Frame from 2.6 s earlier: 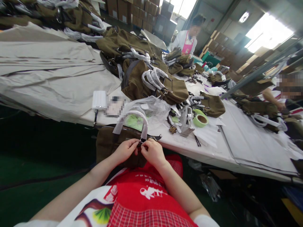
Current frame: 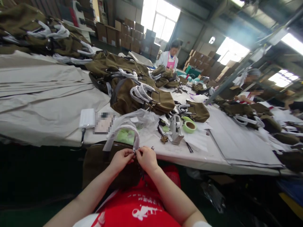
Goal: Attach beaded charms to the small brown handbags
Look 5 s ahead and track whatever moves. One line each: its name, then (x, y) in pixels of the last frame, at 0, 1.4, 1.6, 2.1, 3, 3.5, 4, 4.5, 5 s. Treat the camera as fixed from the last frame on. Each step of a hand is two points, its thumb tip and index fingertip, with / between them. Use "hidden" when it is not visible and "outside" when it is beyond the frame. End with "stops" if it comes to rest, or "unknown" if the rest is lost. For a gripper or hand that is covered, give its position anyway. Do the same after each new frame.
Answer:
beaded charm with dark cords: (137, 161) (136, 156) (139, 158) (135, 162) (137, 168) (135, 162) (133, 163) (134, 161) (135, 168)
left hand: (137, 154)/(135, 155) (136, 151)/(135, 153) (136, 152)/(135, 152) (136, 156)/(137, 160) (137, 160)/(136, 166) (130, 155)/(131, 157) (134, 162)/(133, 159) (130, 161)/(128, 161) (133, 168)/(131, 161)
right hand: (137, 151)/(136, 155) (137, 152)/(137, 154) (141, 160)/(140, 157) (140, 157)/(140, 151) (138, 162)/(134, 154) (139, 161)/(138, 156) (132, 163)/(135, 162) (133, 164)/(135, 163) (134, 157)/(134, 164)

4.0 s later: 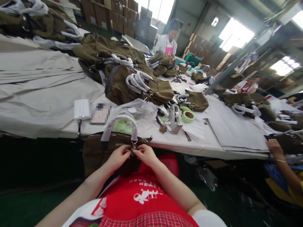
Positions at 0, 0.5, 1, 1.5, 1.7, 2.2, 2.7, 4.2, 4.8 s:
beaded charm with dark cords: (133, 152) (134, 150) (135, 156) (131, 157) (134, 155) (134, 155) (132, 155) (130, 152) (128, 148)
right hand: (133, 152)/(135, 151) (133, 152)/(135, 152) (134, 146)/(134, 152) (130, 151)/(130, 152) (129, 153)/(129, 157) (138, 147)/(139, 158) (142, 146)/(143, 155) (166, 106)/(164, 106) (143, 170)/(140, 164)

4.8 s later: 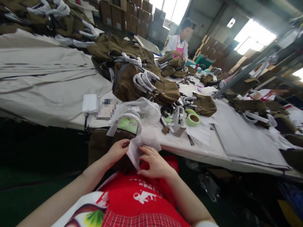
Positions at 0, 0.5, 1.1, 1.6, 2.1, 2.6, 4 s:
small brown handbag with wrapped handles: (111, 144) (109, 145) (107, 153) (101, 143) (99, 142) (99, 146) (102, 146)
beaded charm with dark cords: (128, 144) (127, 143) (126, 143) (123, 145) (124, 145) (127, 150) (128, 153)
white wrapping sheet: (141, 145) (146, 145) (131, 168) (124, 166) (121, 163) (122, 165) (122, 167)
left hand: (135, 147)/(134, 144) (133, 148)/(132, 145) (132, 137)/(131, 138) (130, 141)/(129, 140) (130, 141)/(129, 140) (124, 142)/(124, 138) (130, 144)/(131, 143)
right hand: (140, 168)/(139, 162) (156, 145)/(157, 145) (136, 151)/(139, 151) (135, 146)/(134, 146) (133, 141)/(131, 138) (131, 139)/(131, 138) (130, 140)/(134, 142)

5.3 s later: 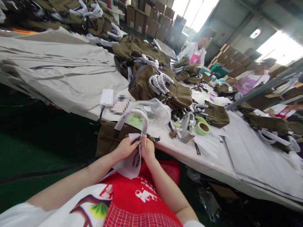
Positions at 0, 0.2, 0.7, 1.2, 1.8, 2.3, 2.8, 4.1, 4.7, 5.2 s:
beaded charm with dark cords: (137, 151) (136, 148) (135, 158) (132, 155) (129, 152) (128, 150) (130, 149) (127, 156) hidden hidden
white wrapping sheet: (131, 161) (129, 161) (130, 163) (132, 166) (126, 165) (125, 164) (124, 163) (123, 162) (129, 153) (129, 154)
left hand: (141, 142)/(144, 139) (139, 141)/(142, 140) (140, 137)/(139, 142) (140, 144)/(141, 136) (136, 139)/(136, 144) (139, 138)/(140, 135) (139, 137)/(142, 134) (142, 139)/(142, 143) (140, 139)/(138, 143) (140, 139)/(139, 142)
right hand: (144, 136)/(139, 143) (142, 136)/(138, 143) (144, 136)/(140, 143) (144, 134)/(142, 145) (139, 139)/(139, 146) (139, 138)/(139, 145) (143, 137)/(139, 144) (133, 148)/(137, 143) (187, 130)/(185, 131) (193, 132)/(192, 133)

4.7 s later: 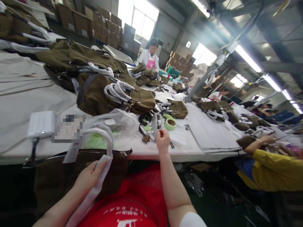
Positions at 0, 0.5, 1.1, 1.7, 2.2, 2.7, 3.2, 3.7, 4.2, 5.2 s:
small brown handbag with wrapped handles: (78, 174) (78, 175) (79, 172) (73, 175) (72, 176) (71, 176) (67, 177) (66, 179) (70, 172) (72, 175)
beaded charm with dark cords: hidden hidden hidden hidden hidden hidden (86, 193) (80, 193) (73, 192) hidden
white wrapping sheet: (95, 186) (95, 186) (94, 185) (93, 189) (93, 190) (84, 197) (84, 200) (86, 192) (79, 197) (88, 196)
right hand: (156, 132)/(155, 133) (162, 131)/(162, 132) (162, 137)/(162, 141) (113, 157)/(117, 161) (109, 161)/(114, 168) (108, 161)/(108, 171) (110, 163)/(106, 174) (91, 178)/(95, 184) (99, 172)/(96, 187) (95, 173)/(96, 181)

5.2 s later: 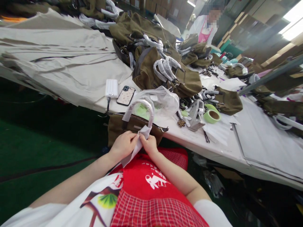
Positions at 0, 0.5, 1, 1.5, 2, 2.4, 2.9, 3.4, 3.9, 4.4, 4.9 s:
left hand: (139, 137)/(139, 140) (138, 142)/(142, 137) (140, 146)/(142, 143) (143, 140)/(142, 142) (143, 142)/(142, 141) (143, 141)/(141, 141) (142, 142)/(141, 143) (143, 142)/(143, 142) (145, 142)/(145, 142) (144, 141)/(145, 142) (144, 139)/(143, 140)
right hand: (140, 134)/(140, 140) (142, 133)/(142, 141) (140, 133)/(140, 137) (142, 132)/(140, 135) (145, 129)/(142, 134) (203, 118)/(202, 118) (205, 122)/(202, 123) (199, 127)/(197, 131) (154, 136)/(152, 141) (143, 137)/(146, 144) (147, 135)/(148, 142)

